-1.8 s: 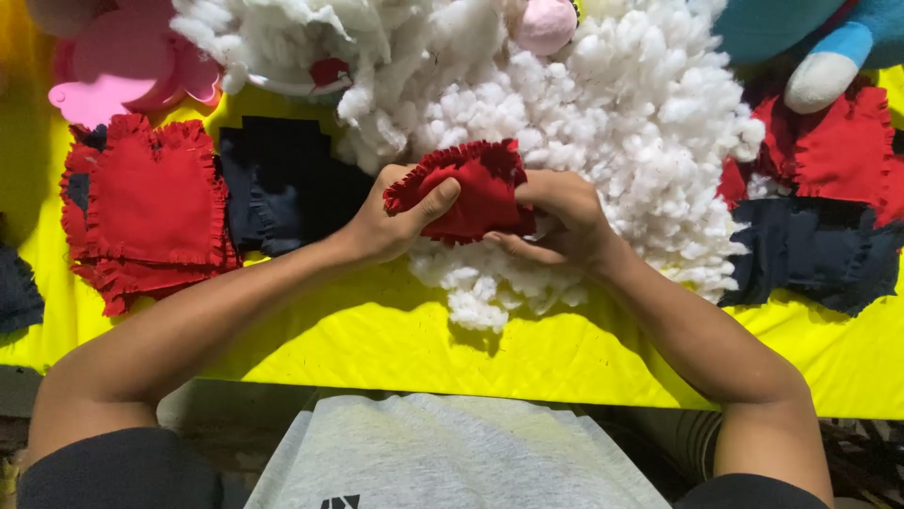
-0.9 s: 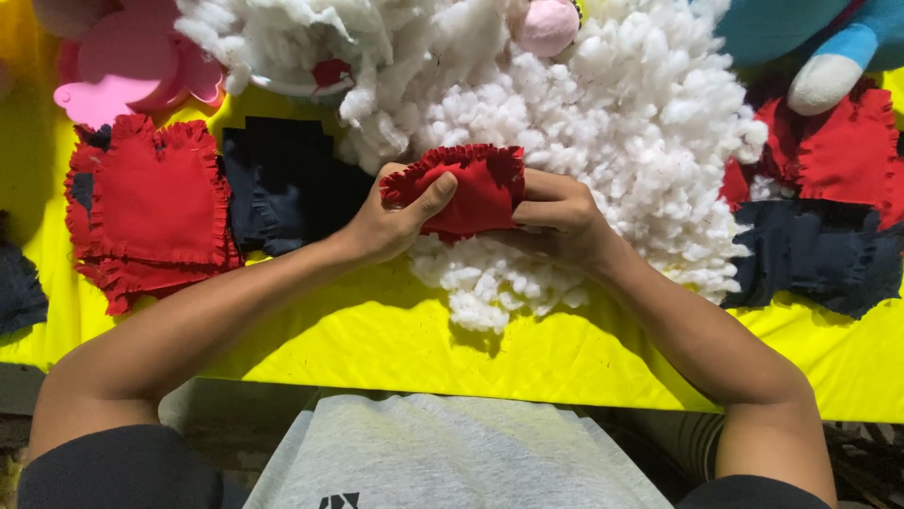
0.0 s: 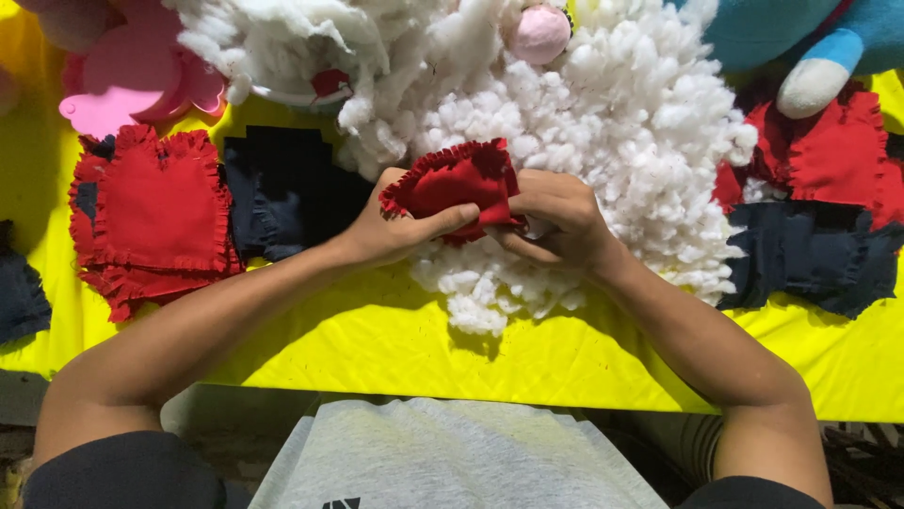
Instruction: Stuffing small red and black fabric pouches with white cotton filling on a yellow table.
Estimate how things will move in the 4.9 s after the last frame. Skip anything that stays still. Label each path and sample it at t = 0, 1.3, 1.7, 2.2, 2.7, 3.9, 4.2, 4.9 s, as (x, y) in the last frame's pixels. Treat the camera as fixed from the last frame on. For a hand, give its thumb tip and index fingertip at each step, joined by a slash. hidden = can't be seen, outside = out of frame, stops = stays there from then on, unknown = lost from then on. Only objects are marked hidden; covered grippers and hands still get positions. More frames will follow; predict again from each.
red fringed fabric pouch: (456, 188) (447, 205) (451, 201) (448, 200) (438, 196) (428, 182) (426, 181) (432, 189)
left hand: (473, 213)/(448, 227) (460, 216)/(453, 166) (465, 214)/(458, 210) (466, 214)/(440, 225) (453, 213)/(456, 205) (440, 196)/(450, 183) (435, 184)/(449, 173) (457, 203)/(436, 211)
right hand: (476, 224)/(484, 218) (356, 106)/(365, 91) (411, 135)/(427, 103) (446, 125)/(448, 118) (483, 184)/(477, 166) (515, 172)/(501, 167) (503, 230)/(477, 202) (477, 190)/(491, 186)

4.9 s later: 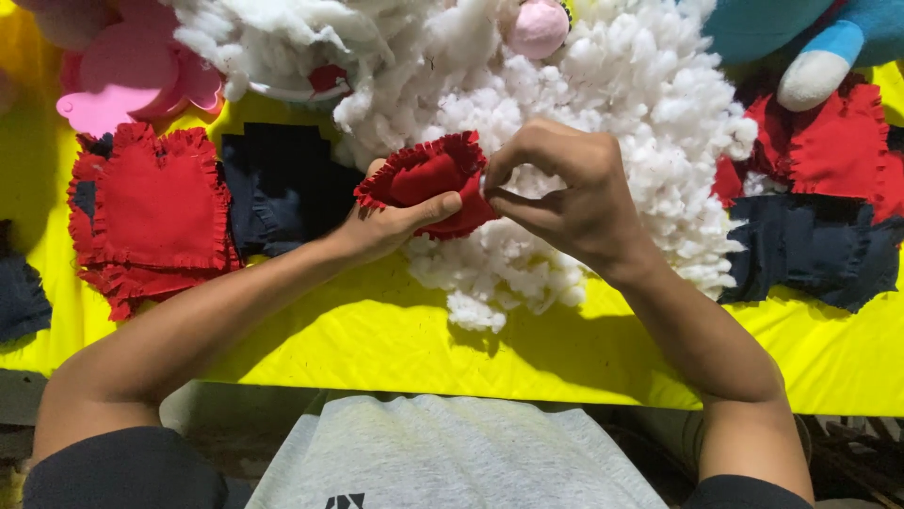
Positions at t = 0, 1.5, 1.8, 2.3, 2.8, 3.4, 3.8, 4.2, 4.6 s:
red fringed fabric pouch: (432, 184) (423, 182) (423, 174) (425, 164) (434, 187) (433, 184) (426, 184) (459, 140) (465, 154)
left hand: (457, 198)/(436, 206) (433, 164)/(443, 202) (416, 151)/(433, 183) (410, 134)/(460, 140) (429, 184)/(488, 138) (465, 197)/(462, 201) (449, 181)/(456, 200) (460, 189)/(463, 171) (462, 203)/(467, 183)
right hand: (477, 185)/(491, 180) (462, 226)/(456, 215) (503, 174)/(496, 169) (497, 156)/(489, 162) (504, 148)/(504, 138) (468, 187)/(471, 186) (474, 180)/(466, 218) (490, 159)/(503, 147) (478, 204)/(474, 185)

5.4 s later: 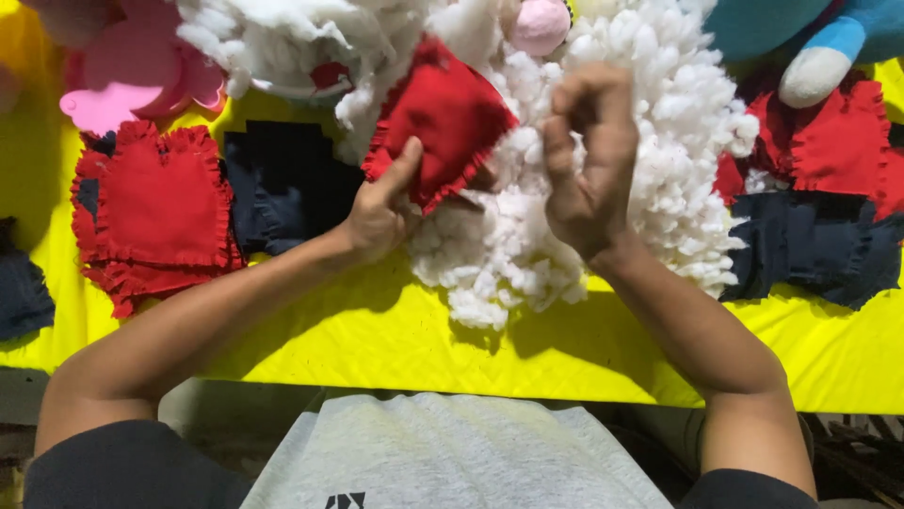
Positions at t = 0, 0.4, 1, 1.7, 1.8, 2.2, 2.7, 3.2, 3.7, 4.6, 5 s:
red fringed fabric pouch: (439, 123) (441, 106) (465, 142) (471, 163) (473, 163) (457, 174) (447, 163) (442, 153) (439, 146) (485, 179) (489, 198)
left hand: (415, 143)/(466, 140) (416, 128)/(486, 110) (458, 174)/(474, 116) (465, 189)/(482, 139) (464, 194)/(481, 141) (452, 200)/(468, 191) (453, 190)/(467, 169) (453, 166)/(467, 143) (451, 163)/(453, 131) (463, 200)/(455, 161) (473, 225)/(476, 167)
right hand: (551, 117)/(557, 105) (442, 194)/(457, 195) (522, 128)/(541, 119) (512, 144)/(526, 117) (515, 156)/(518, 111) (479, 202)/(486, 115) (478, 198)/(495, 95) (467, 193)/(492, 93) (476, 189)/(506, 76) (559, 117)/(547, 97) (563, 196)/(554, 189)

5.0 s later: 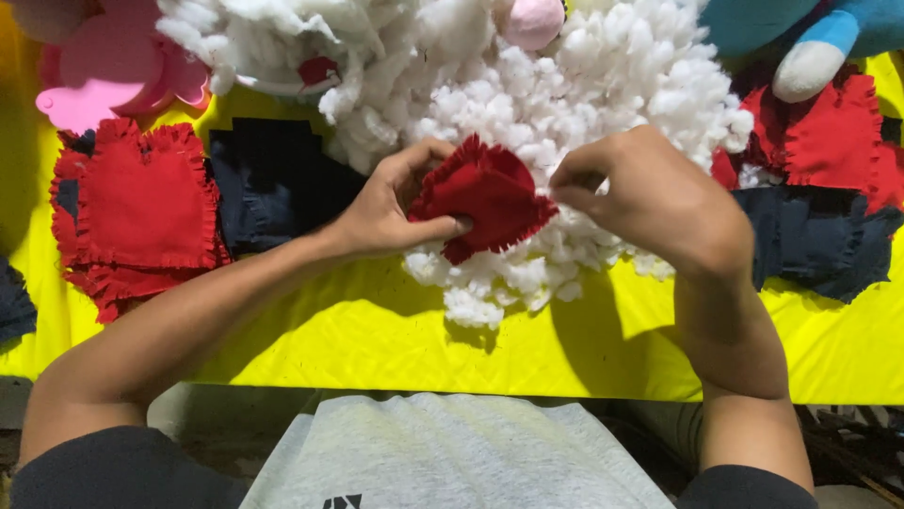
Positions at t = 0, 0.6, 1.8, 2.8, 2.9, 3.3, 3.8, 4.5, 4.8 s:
red fringed fabric pouch: (482, 199) (479, 220) (469, 208) (461, 212) (462, 218) (463, 221) (463, 207) (466, 219) (469, 222)
left hand: (466, 227)/(469, 168) (473, 242)/(486, 208) (466, 239)/(477, 195) (473, 230)/(470, 203) (475, 236)/(475, 205) (471, 241)/(475, 202) (464, 227)/(456, 191) (470, 249)/(476, 211) (474, 250)/(479, 224)
right hand: (556, 197)/(548, 190) (495, 209)/(499, 191) (488, 244)/(481, 193) (485, 244)/(506, 235) (483, 262)/(510, 251) (480, 261)/(515, 253) (543, 159)/(556, 154) (519, 188)/(496, 173) (500, 212)/(484, 193)

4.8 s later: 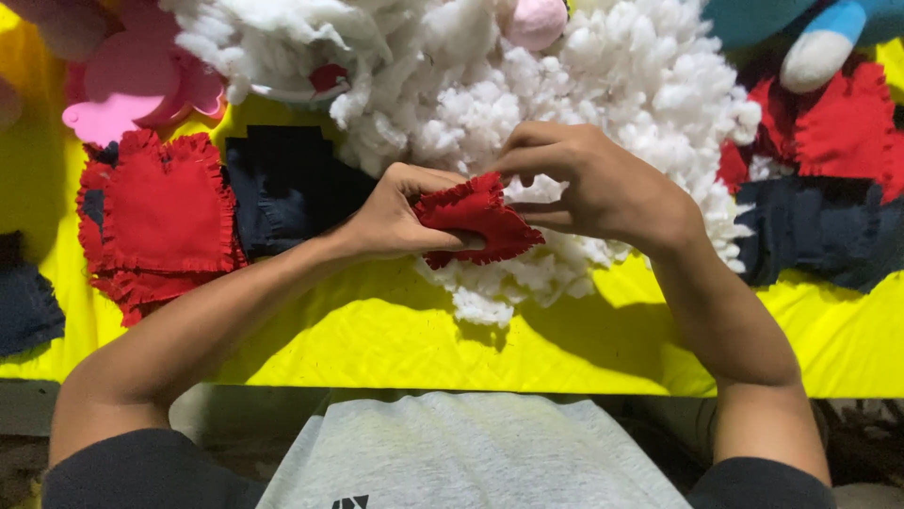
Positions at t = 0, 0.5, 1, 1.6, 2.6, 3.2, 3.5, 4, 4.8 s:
red fringed fabric pouch: (476, 219) (475, 219) (474, 221) (463, 203) (466, 214) (464, 213) (466, 210) (462, 205) (456, 206)
small white cotton tuft: hidden (508, 190) (495, 200) (523, 209) hidden hidden hidden hidden hidden
left hand: (482, 247)/(486, 220) (483, 243)/(467, 230) (479, 247)/(483, 219) (481, 233)/(479, 186) (484, 244)/(479, 207) (456, 205)/(456, 216) (448, 192)/(464, 203) (429, 178)/(428, 222) (435, 163)/(453, 208)
right hand: (507, 208)/(491, 191) (508, 190)/(524, 183) (498, 200)/(481, 178) (526, 210)/(510, 198) (489, 205)/(488, 195) (487, 210)/(474, 191) (489, 229)/(474, 199) (477, 218)/(459, 204) (465, 245)/(465, 233)

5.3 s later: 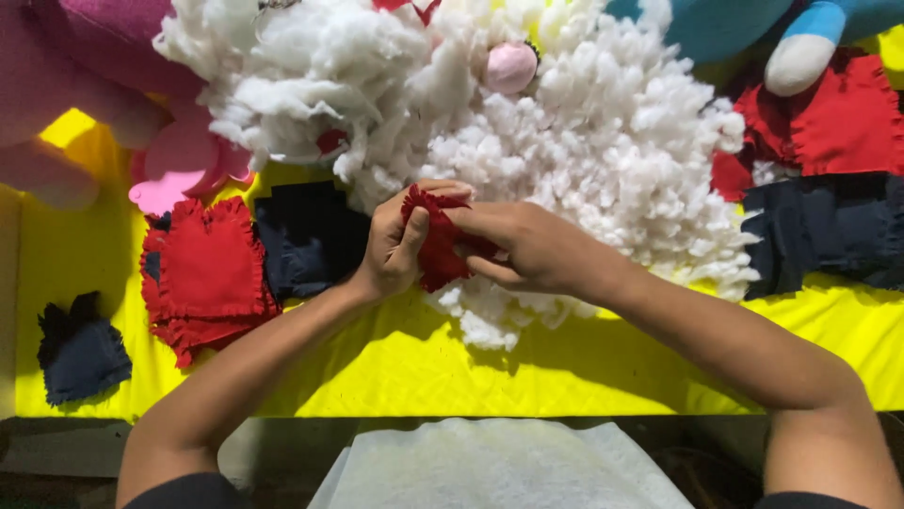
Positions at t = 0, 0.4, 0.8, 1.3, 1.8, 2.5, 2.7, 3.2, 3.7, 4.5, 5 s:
red fringed fabric pouch: (442, 238) (462, 239) (461, 239) (461, 239) (464, 228) (462, 227) (462, 230) (456, 222) (453, 215) (453, 224) (450, 229)
left hand: (416, 204)/(466, 213) (443, 205)/(480, 201) (441, 210)/(480, 199) (450, 228)/(478, 198) (463, 226)/(452, 239) (467, 243)/(453, 237) (465, 240)/(451, 246) (459, 225)/(446, 239) (457, 219)/(444, 230) (462, 230)/(454, 219) (474, 249)/(462, 206)
right hand: (461, 260)/(434, 230) (481, 247)/(455, 233) (477, 252)/(456, 241) (481, 256)/(455, 243) (485, 239)/(474, 212) (490, 235)/(479, 208) (479, 243)/(477, 212) (482, 243)/(469, 188) (488, 210)/(482, 185) (524, 174)/(522, 171) (485, 223)/(482, 221)

